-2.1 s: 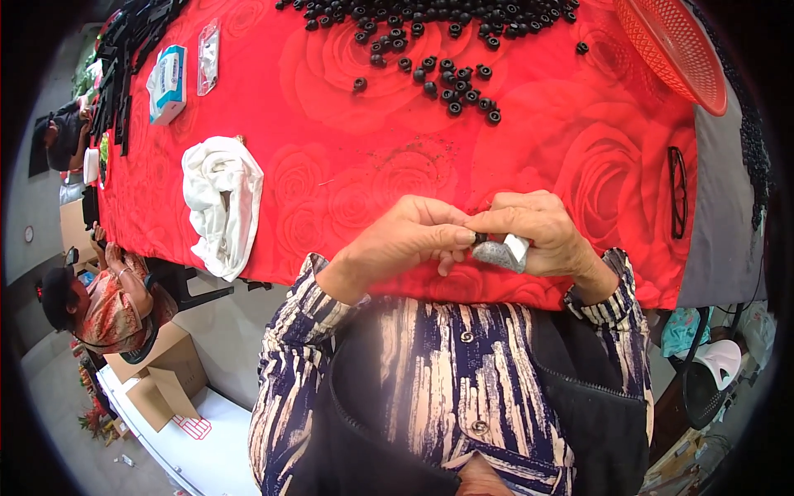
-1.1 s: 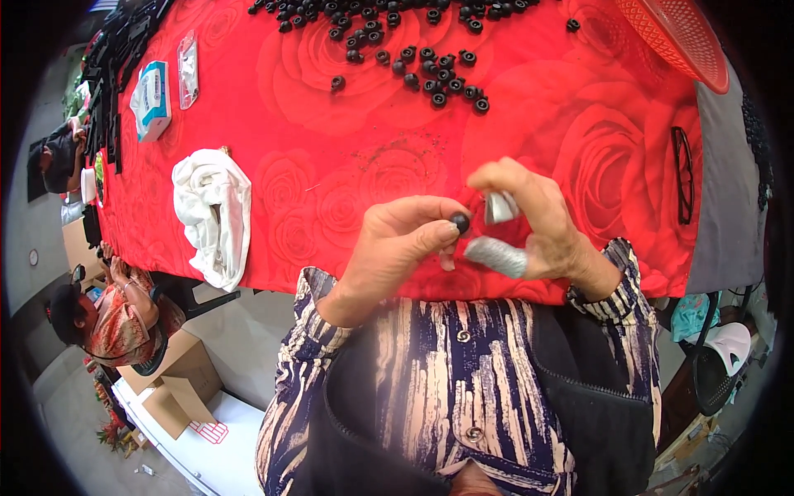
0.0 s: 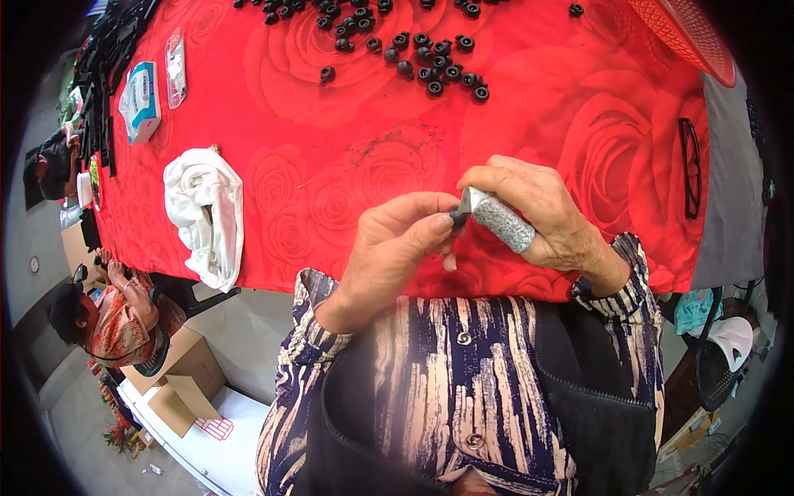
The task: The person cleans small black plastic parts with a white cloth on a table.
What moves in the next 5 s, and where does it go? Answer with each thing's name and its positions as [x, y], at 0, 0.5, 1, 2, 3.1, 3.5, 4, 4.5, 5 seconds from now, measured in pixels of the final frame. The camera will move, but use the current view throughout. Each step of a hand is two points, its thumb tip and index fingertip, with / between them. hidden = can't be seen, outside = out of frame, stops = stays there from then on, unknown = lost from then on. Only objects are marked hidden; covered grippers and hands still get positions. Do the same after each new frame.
small knife with white wrapped handle: [471, 200] [469, 201] [485, 225] [484, 190] [496, 198] [506, 229] [515, 230] [517, 236] [510, 183]
small round black plastic part: [457, 218] [456, 218] [462, 212] [330, 154] [334, 168] stops
small round black plastic part: [328, 73] [328, 73] [328, 73] [328, 73] [467, 196] [466, 211] [473, 214] [471, 212] [455, 200]
left hand: [438, 219]/[458, 203] [437, 215]/[457, 205] [442, 209]/[460, 204] [336, 156]/[321, 145] [448, 186]/[467, 189] [446, 203]/[468, 204] [451, 209]/[474, 209] [458, 209]/[480, 205] [442, 203]/[458, 187]
right hand: [476, 215]/[467, 183] [479, 222]/[468, 191] [469, 224]/[460, 194] [477, 200]/[473, 161] [478, 212]/[468, 182] [473, 224]/[469, 197] [477, 239]/[472, 206] [481, 239]/[473, 198] [489, 213]/[487, 164]

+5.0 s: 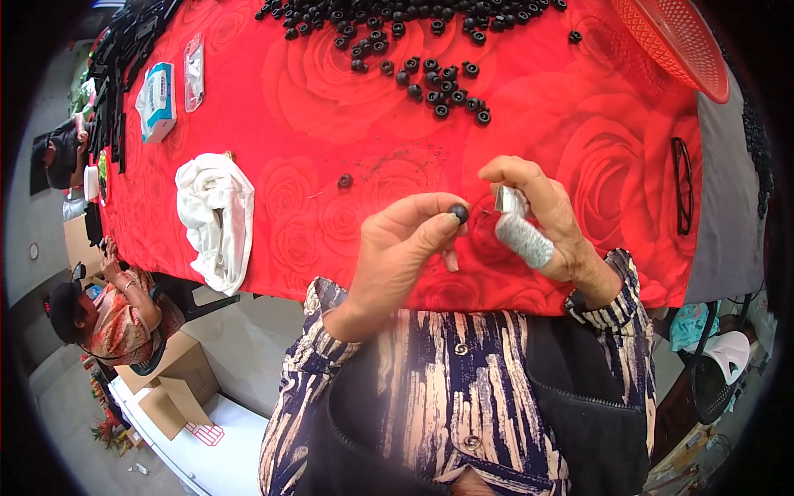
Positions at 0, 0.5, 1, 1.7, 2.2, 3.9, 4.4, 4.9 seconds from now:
small knife with white wrapped handle: [509, 200] [480, 202] [479, 206] [472, 222] [499, 238] [481, 207] [482, 208] [516, 209]
small round black plastic part: [458, 213] [464, 218] [467, 221] [462, 223] [473, 211] hidden [472, 223] [464, 210]
right hand: [489, 227]/[488, 182] [484, 224]/[475, 190] [484, 228]/[476, 197] [478, 248]/[471, 219] [477, 234]/[474, 199] [488, 219]/[481, 203] [489, 221]/[484, 206] [482, 245]/[485, 211]

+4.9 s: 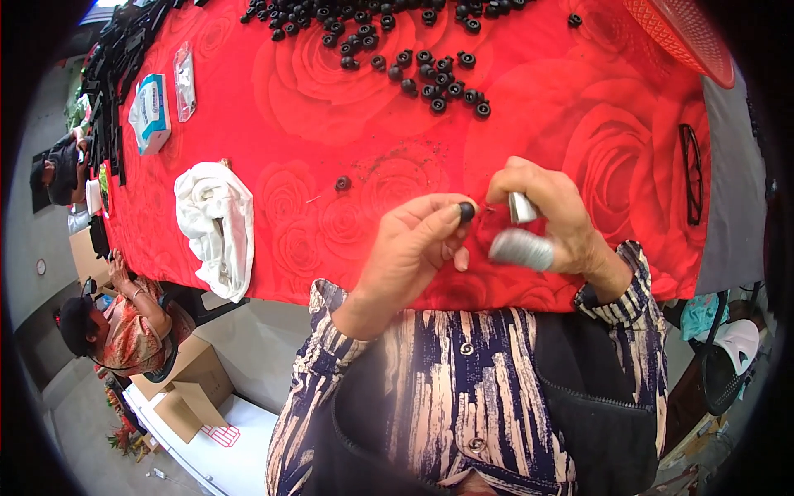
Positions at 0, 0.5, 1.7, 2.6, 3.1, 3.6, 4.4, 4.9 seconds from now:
small knife with white wrapped handle: [520, 207] [513, 237] [517, 212] [510, 244] [516, 238] [523, 264] [480, 202] [480, 208]
small round black plastic part: [465, 211] [476, 218] [342, 196] stops
small round black plastic part: [438, 105] [438, 105] [457, 153] [474, 244] [478, 228] [477, 223] [468, 223] [470, 226]
left hand: [445, 208]/[467, 203] [460, 211]/[480, 210] [440, 144]/[446, 134] [459, 237]/[471, 231] [462, 222]/[480, 221] [461, 222]/[480, 213] [452, 224]/[470, 206] [451, 225]/[471, 212]
right hand: [485, 246]/[487, 210] [480, 236]/[482, 203] [482, 206]/[494, 182] [476, 259]/[470, 230] [480, 244]/[475, 212] [486, 244]/[486, 215] [491, 223]/[478, 190] [490, 229]/[479, 199]

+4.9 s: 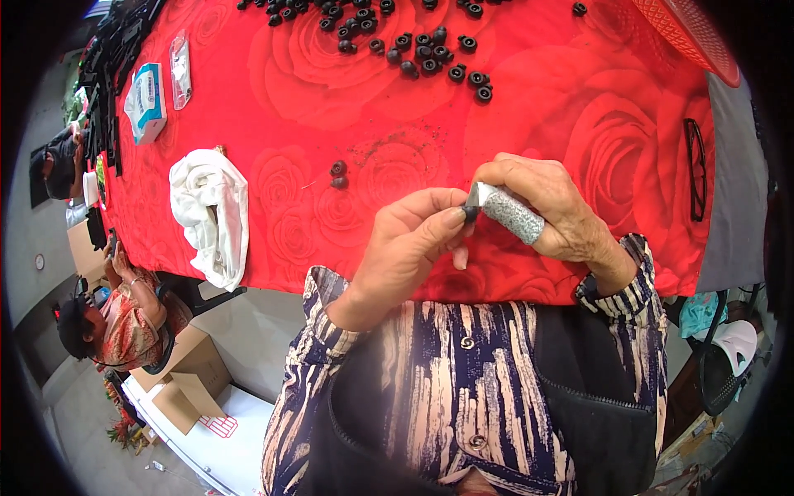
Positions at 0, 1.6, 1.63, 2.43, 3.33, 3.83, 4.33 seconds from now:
small knife with white wrapped handle: [480, 195] [481, 191] [481, 191] [492, 204] [506, 248] [478, 187] [479, 198]
small round black plastic part: [469, 212] [468, 210] [468, 210] [442, 192] [463, 201] [465, 206] [472, 217]
left hand: [450, 212]/[470, 199] [450, 209]/[468, 195] [451, 210]/[468, 195] [424, 190]/[447, 181] [446, 199]/[466, 194] [447, 208]/[463, 195] [448, 212]/[469, 204]
right hand: [490, 216]/[479, 185] [488, 209]/[481, 180] [488, 208]/[481, 181] [487, 228]/[487, 196] [483, 237]/[483, 206] [485, 206]/[478, 177] [488, 217]/[479, 191]

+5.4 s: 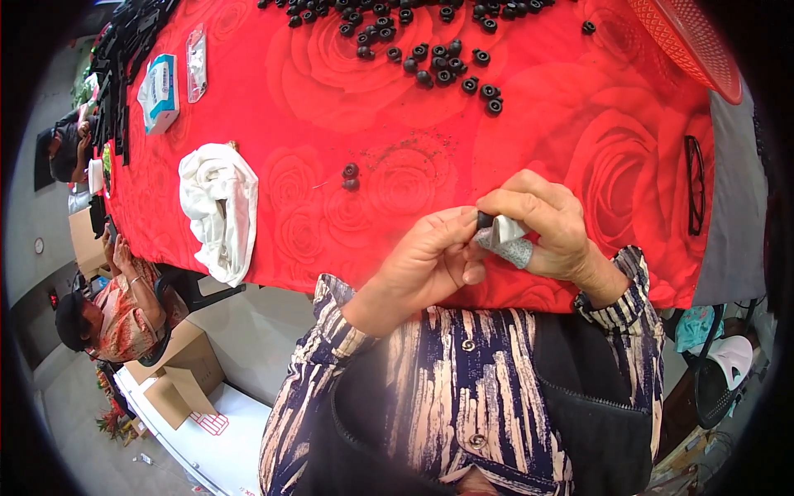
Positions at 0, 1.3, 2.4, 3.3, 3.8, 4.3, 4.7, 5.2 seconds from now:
small knife with white wrapped handle: [504, 231] [532, 191] [520, 236] [515, 265] [493, 195] [485, 202] [482, 207] [497, 229]
small round black plastic part: [484, 221] [326, 175] stops
small round black plastic part: [494, 107] [479, 103] [487, 234] [479, 222] [471, 215] [476, 218] [473, 223] [482, 222]
left hand: [467, 209]/[486, 215] [487, 111]/[478, 87] [470, 219]/[480, 219] [464, 221]/[478, 210] [452, 216]/[469, 202] [454, 217]/[474, 204] [453, 218]/[474, 209] [458, 213]/[474, 210]
right hand: [484, 239]/[484, 202] [505, 174]/[516, 159] [482, 250]/[482, 220] [489, 246]/[491, 218] [496, 212]/[488, 184] [495, 218]/[488, 193] [490, 226]/[488, 203] [483, 238]/[484, 201]

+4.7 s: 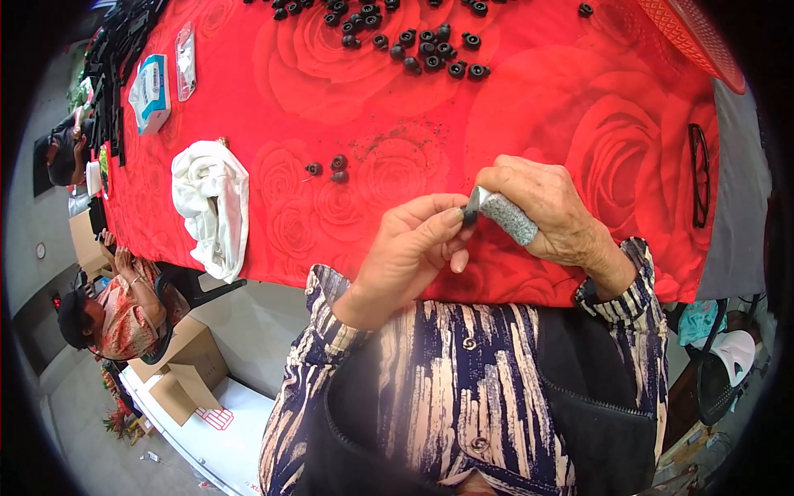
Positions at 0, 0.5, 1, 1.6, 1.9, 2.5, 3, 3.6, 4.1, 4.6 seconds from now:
small knife with white wrapped handle: [479, 198] [494, 222] [505, 228] [498, 202] [526, 201] [510, 244] [518, 229] [510, 197] [483, 187] [483, 194]
small round black plastic part: [468, 216] [477, 215] [373, 163] [321, 150] stops
small round black plastic part: [412, 64] [412, 64] [412, 64] [408, 59] [454, 143] [485, 223] [478, 212] [461, 203] [473, 208] [472, 210]
left hand: [447, 210]/[470, 201] [453, 205]/[471, 201] [375, 173]/[373, 165] [423, 62]/[403, 56] [439, 128]/[434, 110] [464, 213]/[481, 205] [457, 207]/[475, 197] [443, 201]/[460, 189] [451, 207]/[469, 193] [449, 207]/[471, 197]
right hand: [487, 219]/[485, 194] [479, 231]/[479, 192] [481, 219]/[489, 201] [481, 195]/[490, 182] [489, 194]/[498, 168] [475, 240]/[481, 196] [484, 228]/[476, 192] [487, 223]/[490, 178] [490, 209]/[483, 177] [490, 213]/[481, 184]

